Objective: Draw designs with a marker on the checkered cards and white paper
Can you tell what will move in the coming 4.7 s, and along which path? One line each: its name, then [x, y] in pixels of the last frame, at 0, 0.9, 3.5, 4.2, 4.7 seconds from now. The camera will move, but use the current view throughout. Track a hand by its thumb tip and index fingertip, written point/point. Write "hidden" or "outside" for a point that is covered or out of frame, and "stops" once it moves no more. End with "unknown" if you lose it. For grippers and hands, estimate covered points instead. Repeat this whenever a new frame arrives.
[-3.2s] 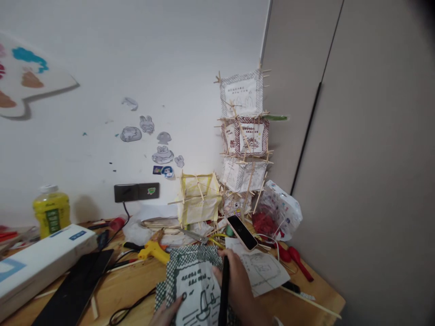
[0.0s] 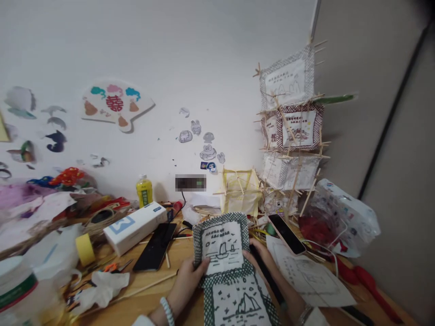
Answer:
black marker pen: [267, 274] [258, 271] [265, 267] [266, 258] [267, 252]
checkered card with sailboat drawing: [222, 246] [196, 237] stops
card with partly checkered border: hidden hidden [211, 297] outside outside
left hand: [211, 257]/[209, 263] [189, 257]/[184, 248] [212, 249]/[212, 235] [242, 324]/[239, 310] [231, 308]/[238, 293]
right hand: [242, 251]/[242, 248] [254, 248]/[251, 246] [239, 250]/[241, 252] unknown

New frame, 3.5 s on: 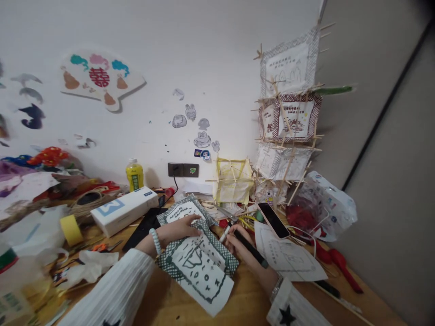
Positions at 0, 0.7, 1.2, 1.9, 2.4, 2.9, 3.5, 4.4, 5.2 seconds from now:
black marker pen: [251, 249] [253, 241] [254, 236] [251, 244] [248, 236] [251, 244] [249, 235] [249, 237] [253, 243]
card with partly checkered border: [198, 274] [205, 305] stops
left hand: [202, 233]/[202, 220] [226, 297]/[224, 286] [217, 284]/[224, 271] stops

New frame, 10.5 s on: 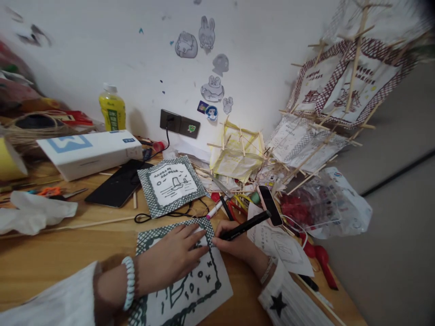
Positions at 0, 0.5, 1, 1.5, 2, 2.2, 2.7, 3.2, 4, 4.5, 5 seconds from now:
left hand: [197, 258]/[207, 252] [198, 259]/[209, 251] [197, 258]/[208, 252] [197, 258]/[207, 252] [199, 259]/[210, 254] [198, 265]/[210, 250] [197, 265]/[208, 247] [193, 259]/[208, 247] [188, 264]/[208, 253] stops
right hand: [212, 241]/[217, 243] [218, 241]/[222, 245] [212, 242]/[219, 246] [215, 236]/[221, 241] [220, 228]/[225, 234] [217, 228]/[223, 233] [216, 223]/[219, 226] [215, 227]/[216, 227] [213, 238]/[218, 245] [216, 232]/[220, 239] [214, 239]/[219, 245]

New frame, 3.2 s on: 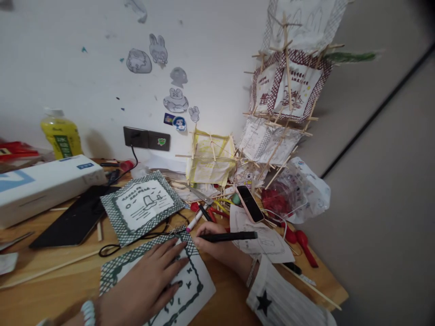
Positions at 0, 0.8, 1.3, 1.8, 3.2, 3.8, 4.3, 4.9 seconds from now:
left hand: [175, 281]/[190, 263] [169, 288]/[190, 269] [170, 288]/[190, 271] [172, 290]/[190, 274] [173, 290]/[190, 274] [177, 283]/[192, 272] [180, 283]/[191, 277] [178, 284]/[192, 276]
right hand: [194, 241]/[195, 240] [194, 253]/[200, 259] [197, 245]/[202, 252] [196, 253]/[201, 258] [200, 249]/[203, 255] [198, 254]/[203, 260] [197, 259]/[204, 263] [200, 245]/[204, 250]

